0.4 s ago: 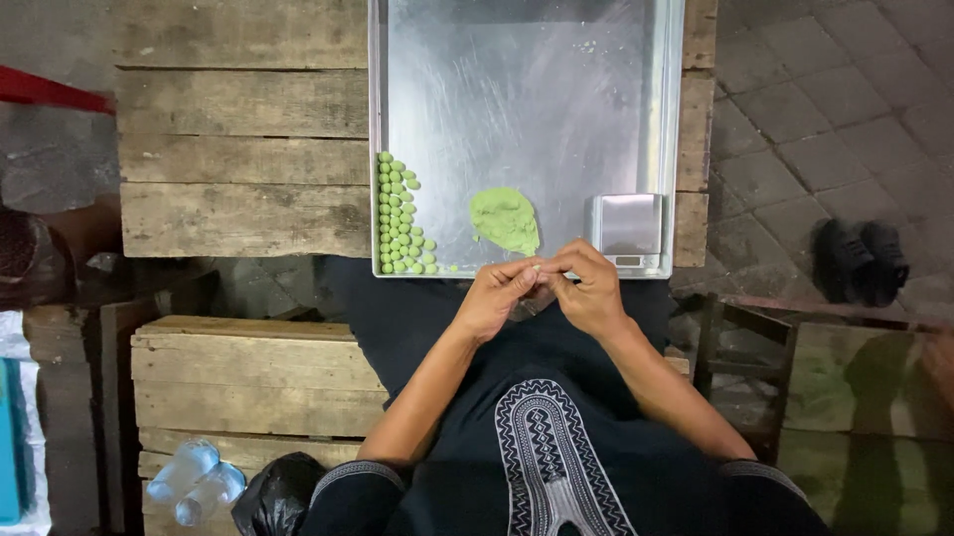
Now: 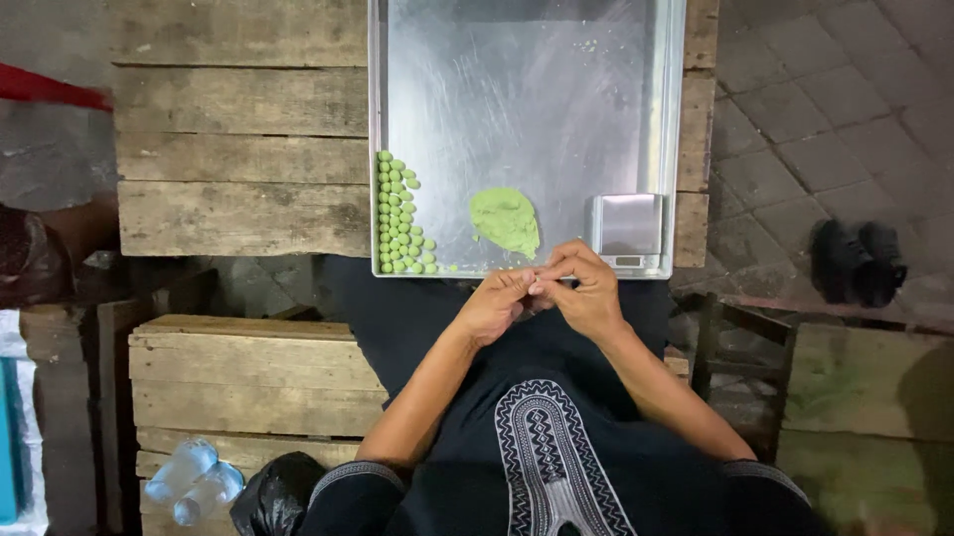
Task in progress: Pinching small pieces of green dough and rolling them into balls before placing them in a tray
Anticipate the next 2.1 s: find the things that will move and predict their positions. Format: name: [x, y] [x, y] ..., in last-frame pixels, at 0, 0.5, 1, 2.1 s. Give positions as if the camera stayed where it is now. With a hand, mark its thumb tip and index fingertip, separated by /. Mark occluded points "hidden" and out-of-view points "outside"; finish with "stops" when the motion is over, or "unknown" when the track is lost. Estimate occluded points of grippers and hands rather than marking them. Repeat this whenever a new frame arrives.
left hand: [536, 269]/[555, 276] [539, 264]/[559, 259] [537, 268]/[559, 262] [532, 265]/[545, 257]
right hand: [532, 281]/[541, 271] [530, 283]/[538, 271] [533, 281]/[538, 269] [562, 253]/[566, 233]

